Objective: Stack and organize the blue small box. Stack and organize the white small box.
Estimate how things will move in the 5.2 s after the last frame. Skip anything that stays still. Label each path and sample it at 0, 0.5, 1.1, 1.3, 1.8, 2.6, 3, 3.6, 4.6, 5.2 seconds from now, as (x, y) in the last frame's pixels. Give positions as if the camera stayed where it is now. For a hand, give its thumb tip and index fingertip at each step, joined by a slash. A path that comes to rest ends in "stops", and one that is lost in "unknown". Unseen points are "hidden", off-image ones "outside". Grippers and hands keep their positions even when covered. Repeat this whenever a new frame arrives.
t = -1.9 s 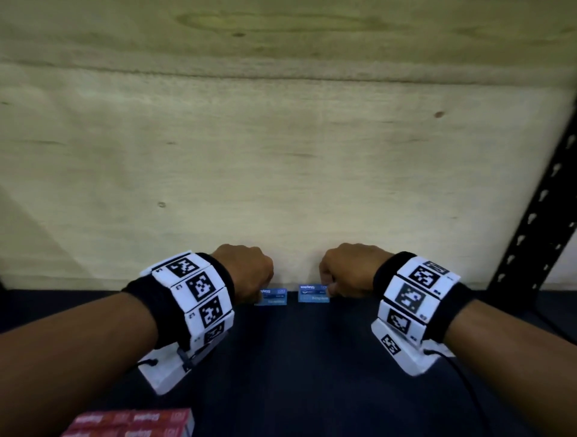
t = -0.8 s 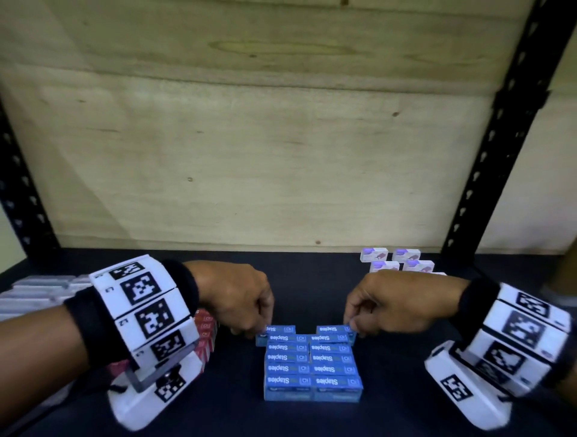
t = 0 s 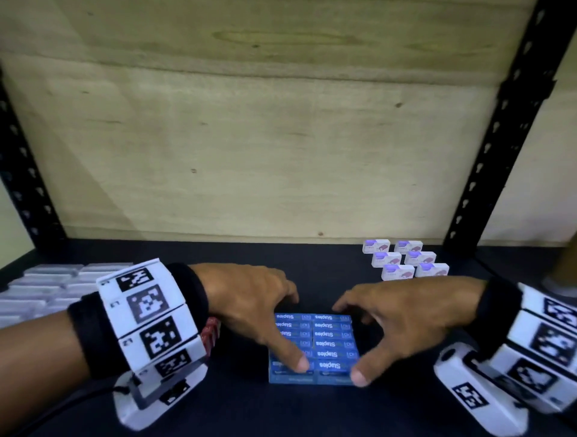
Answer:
small blue staples box: (294, 318) (285, 309) (278, 301) stops
small blue staples box: (332, 319) (320, 308) (313, 298) stops
block of blue staples boxes: (313, 351) (305, 338) (304, 325) stops
small white and purple box: (398, 272) (398, 272) (398, 272) (398, 272) (401, 270) (402, 324) (414, 349) stops
small white and purple box: (433, 270) (433, 270) (433, 270) (433, 270) (434, 268) (454, 322) (458, 349) stops
left hand: (310, 370)/(301, 308) (291, 368)/(287, 312) (336, 324)/(329, 259) (377, 300)/(364, 268) (401, 274)/(395, 257) (403, 317)/(397, 309) (416, 347)/(409, 341) (415, 346)/(402, 339) (426, 352)/(414, 343) (424, 368)/(412, 335)
right hand: (351, 383)/(329, 315) (342, 371)/(324, 309) (368, 343)/(338, 277) (408, 298)/(395, 272) (441, 273)/(437, 260) (457, 316)/(460, 318) (463, 349)/(463, 345) (469, 360)/(459, 351) (465, 357)/(454, 348) (469, 359)/(454, 338)

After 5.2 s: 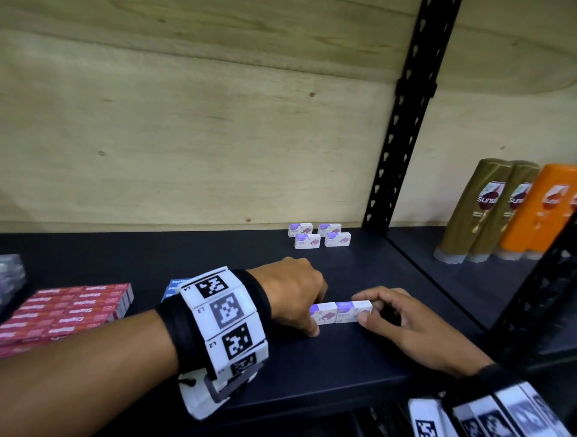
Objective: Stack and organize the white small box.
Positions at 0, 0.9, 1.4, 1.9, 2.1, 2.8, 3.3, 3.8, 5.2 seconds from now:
small white and purple box: (307, 241) (307, 241) (309, 241) (301, 263) (294, 280) (301, 307) (306, 304) (320, 302) (316, 301)
small white and purple box: (337, 240) (337, 240) (337, 237) (342, 251) (350, 268) (365, 299) (365, 299) (353, 300) (352, 299)
left hand: (322, 330)/(317, 303) (306, 248)/(300, 231) (305, 241)/(298, 233) (298, 261)/(288, 253) (292, 279)/(282, 270) (292, 312)/(290, 300) (319, 325)/(311, 301) (330, 319)/(322, 301) (313, 244)/(299, 231)
right hand: (359, 318)/(350, 302) (353, 236)/(352, 232) (346, 239)/(344, 231) (349, 253)/(353, 249) (358, 271)/(362, 265) (373, 303)/(375, 294) (363, 319)/(354, 298) (351, 316)/(339, 300) (342, 245)/(344, 236)

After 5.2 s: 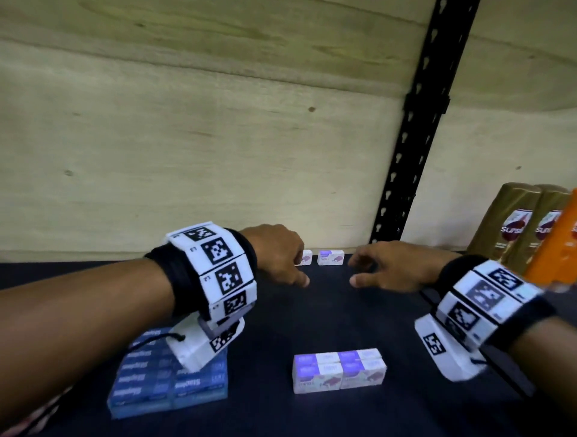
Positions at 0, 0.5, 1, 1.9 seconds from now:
small white and purple box: (303, 258) (299, 256) (298, 295) (297, 359)
small white and purple box: (331, 258) (330, 257) (339, 291) (372, 350)
left hand: (313, 282)/(297, 264) (298, 259)/(289, 249) (297, 293)/(290, 287) (279, 399)/(295, 348)
right hand: (347, 282)/(348, 268) (338, 258)/(334, 255) (348, 294)/(346, 286) (390, 384)/(356, 341)

